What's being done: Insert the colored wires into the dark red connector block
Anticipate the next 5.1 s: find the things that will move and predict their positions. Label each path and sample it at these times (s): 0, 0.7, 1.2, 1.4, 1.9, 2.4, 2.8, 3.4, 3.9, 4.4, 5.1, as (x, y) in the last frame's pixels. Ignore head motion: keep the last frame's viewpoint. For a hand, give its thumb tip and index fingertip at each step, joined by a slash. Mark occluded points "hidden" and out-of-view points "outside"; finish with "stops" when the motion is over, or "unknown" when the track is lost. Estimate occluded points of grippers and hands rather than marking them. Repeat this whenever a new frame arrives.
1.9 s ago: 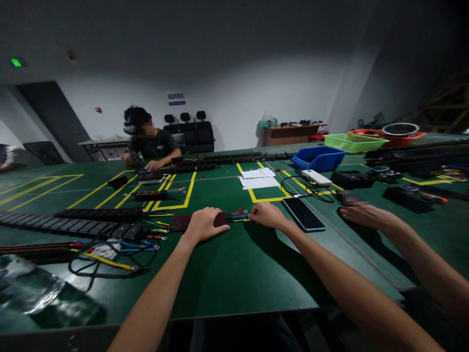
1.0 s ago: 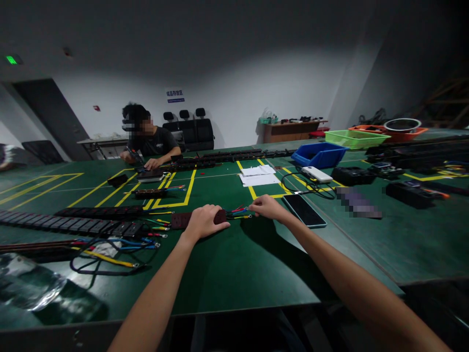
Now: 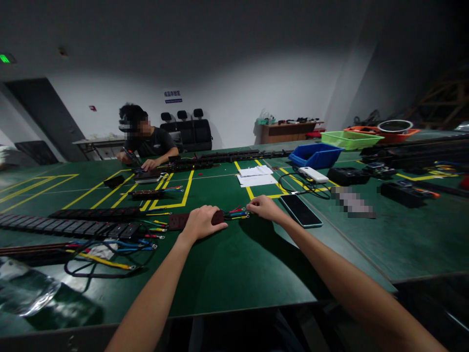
right hand: (248, 207)/(251, 213) (247, 209)/(244, 212) (247, 211)/(243, 210) (248, 211)/(244, 212) (253, 212)/(247, 210) (251, 210)/(244, 209) stops

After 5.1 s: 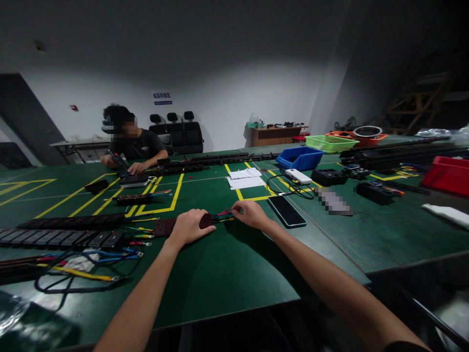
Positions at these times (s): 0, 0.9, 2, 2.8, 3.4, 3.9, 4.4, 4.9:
right hand: (234, 212)/(233, 211) (237, 202)/(242, 211) (232, 210)/(240, 220) (232, 208)/(240, 217) (233, 211)/(240, 218) (230, 209)/(238, 220) (233, 211)/(242, 219) (234, 211)/(241, 219)

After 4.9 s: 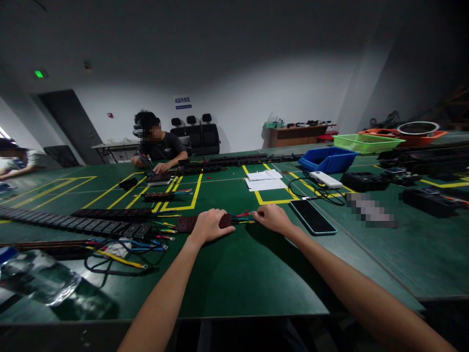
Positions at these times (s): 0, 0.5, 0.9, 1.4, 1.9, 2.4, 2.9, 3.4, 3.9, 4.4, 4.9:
right hand: (254, 212)/(261, 221) (254, 211)/(258, 217) (248, 215)/(255, 221) (251, 218)/(255, 221) (250, 217)/(255, 221) (250, 217)/(254, 221) (255, 218)/(253, 220) (256, 218)/(254, 218) (256, 218)/(254, 216) (256, 224)/(259, 227) (255, 218)/(258, 219)

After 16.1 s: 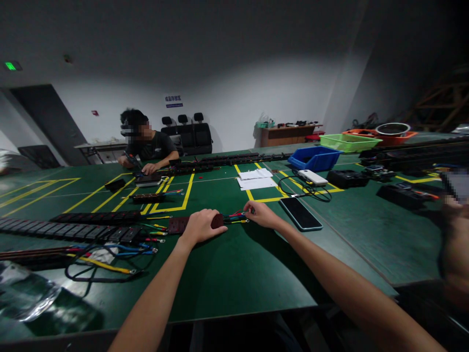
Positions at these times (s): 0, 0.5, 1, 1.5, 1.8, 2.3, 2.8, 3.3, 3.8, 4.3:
bundle of colored wires: (234, 218) (235, 217) (235, 217) (235, 218) (236, 218) (235, 218) (235, 217) (234, 212) (233, 210) (231, 207)
left hand: (227, 228)/(219, 217) (227, 228)/(219, 218) (227, 228)/(219, 217) (227, 228)/(218, 218) (227, 229)/(218, 218) (227, 229)/(219, 218) (227, 227)/(218, 217) (225, 222)/(215, 213) (225, 222)/(215, 213) (224, 219)/(213, 210)
right hand: (246, 214)/(245, 212) (251, 219)/(248, 215) (248, 220)/(248, 220) (248, 221)/(249, 221) (249, 222)/(249, 221) (250, 222)/(249, 222) (249, 222)/(247, 219) (247, 215)/(241, 207) (245, 211)/(243, 211) (243, 208)/(242, 208)

